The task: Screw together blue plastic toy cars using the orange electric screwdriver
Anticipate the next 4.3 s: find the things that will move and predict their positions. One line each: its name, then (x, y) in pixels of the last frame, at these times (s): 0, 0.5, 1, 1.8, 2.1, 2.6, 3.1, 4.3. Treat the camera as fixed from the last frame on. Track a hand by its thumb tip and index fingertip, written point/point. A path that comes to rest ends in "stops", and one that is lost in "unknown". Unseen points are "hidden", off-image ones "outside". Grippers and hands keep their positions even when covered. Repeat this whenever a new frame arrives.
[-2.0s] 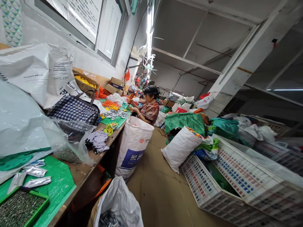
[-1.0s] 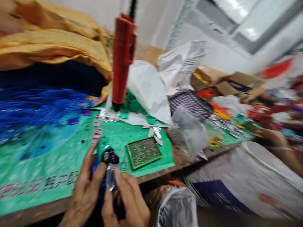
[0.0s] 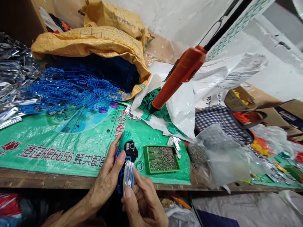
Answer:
blue and black toy car: (127, 163) (128, 161) (129, 161) (129, 161) (129, 162) (129, 161) (128, 159) (118, 156)
silver car side panel: (128, 177) (129, 174) (130, 173) (128, 172) (129, 171) (130, 171) (127, 165) (119, 163)
left hand: (124, 148)/(120, 133) (124, 151)/(121, 135) (125, 151)/(123, 135) (124, 150)/(122, 135) (125, 151)/(124, 136) (131, 158)/(125, 137) (132, 153)/(128, 136) (120, 170)/(132, 141)
right hand: (130, 188)/(136, 170) (130, 184)/(136, 167) (130, 183)/(138, 168) (130, 182)/(135, 165) (130, 182)/(134, 166) (129, 181)/(133, 168) (127, 175)/(131, 162) (120, 161)/(124, 154)

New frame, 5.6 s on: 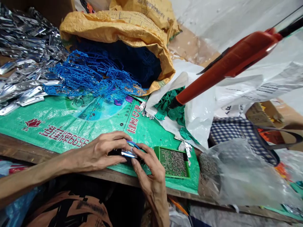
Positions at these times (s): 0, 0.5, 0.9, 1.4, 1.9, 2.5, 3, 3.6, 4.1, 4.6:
orange electric screwdriver: (230, 64) (230, 64) (230, 64) (238, 66) (288, 125) (268, 134) (264, 133) hidden hidden hidden
blue and black toy car: (126, 151) (127, 150) (131, 155) (130, 155) (135, 158) (134, 158) (133, 158) (138, 157) (140, 155) (140, 155)
silver car side panel: (128, 154) (128, 153) (131, 154) (130, 154) (135, 157) (135, 157) (134, 157) (138, 155) (140, 151) (140, 151)
left hand: (126, 156)/(133, 150) (127, 154)/(130, 150) (128, 154)/(131, 153) (128, 157)/(130, 151) (134, 162)/(134, 156) (132, 161)/(136, 155) (132, 161)/(137, 154) (137, 156)/(138, 154) (140, 153)/(138, 153) (140, 153)/(137, 153)
right hand: (135, 159)/(133, 149) (134, 157)/(132, 148) (165, 148)/(167, 138) (203, 75)/(206, 76) (206, 121)/(219, 110) (196, 126)/(205, 116) (195, 125)/(207, 120) (252, 121)/(251, 138) unknown

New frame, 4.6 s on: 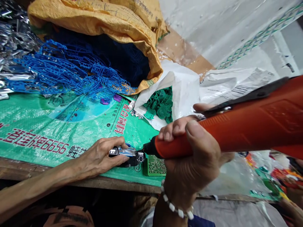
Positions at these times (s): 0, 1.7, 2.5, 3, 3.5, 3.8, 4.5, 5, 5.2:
orange electric screwdriver: (241, 126) (232, 114) (215, 128) (215, 126) (214, 124) (259, 124) (239, 118) (232, 115) (231, 111)
blue and black toy car: (127, 156) (123, 152) (121, 153) (121, 154) (122, 154) (124, 155) (128, 154) stops
left hand: (127, 154)/(124, 155) (127, 153)/(123, 150) (125, 156)/(121, 150) (124, 153)/(122, 149) (125, 153)/(122, 148) (126, 154)/(123, 149) (129, 154)/(128, 150) stops
right hand: (186, 119)/(204, 108) (165, 122)/(167, 122) (180, 124)/(182, 122) (180, 123)/(185, 118) (177, 123)/(183, 118) (192, 121)/(202, 116) (175, 110)/(181, 109) (167, 113)/(182, 109) unknown

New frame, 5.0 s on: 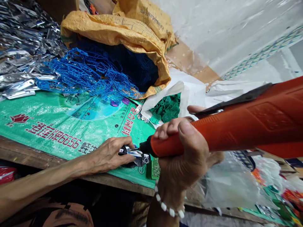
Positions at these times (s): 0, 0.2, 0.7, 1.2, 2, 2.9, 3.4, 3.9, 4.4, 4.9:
orange electric screwdriver: (239, 126) (240, 123) (243, 114) (268, 122) (201, 65) stops
blue and black toy car: (134, 156) (134, 156) (133, 156) (128, 149) (116, 147) hidden hidden hidden (104, 131) (102, 139)
silver car side panel: (135, 153) (135, 153) (134, 152) (128, 147) hidden hidden hidden hidden hidden hidden
silver car side panel: hidden hidden hidden hidden hidden hidden hidden (37, 84) (124, 144) (113, 143)
left hand: (135, 156)/(133, 153) (136, 155)/(133, 154) (135, 155)/(134, 151) (127, 150)/(129, 143) (105, 149)/(124, 149) (127, 156)/(129, 149) unknown

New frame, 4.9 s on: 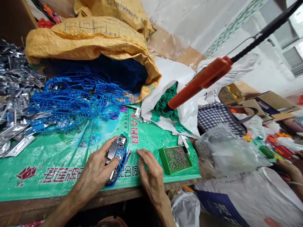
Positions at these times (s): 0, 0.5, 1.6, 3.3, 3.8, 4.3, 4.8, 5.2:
blue and black toy car: (116, 159) (104, 159) (98, 160) (108, 159) (111, 161) (110, 161) (108, 158) (110, 162)
silver car side panel: (127, 158) (120, 152) (123, 152) hidden hidden hidden (111, 153) (112, 157)
left hand: (120, 155)/(119, 138) (109, 150)/(103, 138) (105, 148)/(100, 138) (110, 156)/(106, 149) (113, 159)/(107, 151) stops
right hand: (142, 160)/(135, 152) (123, 155)/(124, 151) (124, 153)/(125, 150) unknown

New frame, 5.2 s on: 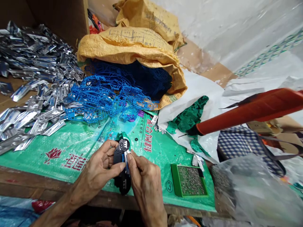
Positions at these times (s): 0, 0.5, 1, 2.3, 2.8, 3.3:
orange electric screwdriver: (256, 109) (256, 109) (256, 109) (281, 112) outside outside
blue and black toy car: (123, 164) (123, 165) (124, 172) hidden (147, 169) (146, 170)
silver car side panel: (126, 160) (127, 162) (130, 170) hidden (148, 167) (148, 165)
left hand: (126, 162)/(121, 150) (127, 168)/(123, 151) (128, 171)/(138, 151) unknown
right hand: (130, 159)/(127, 152) (130, 155)/(127, 154) (146, 153)/(151, 138) (218, 111)/(226, 101) (233, 161)/(236, 158) (217, 159)/(215, 159)

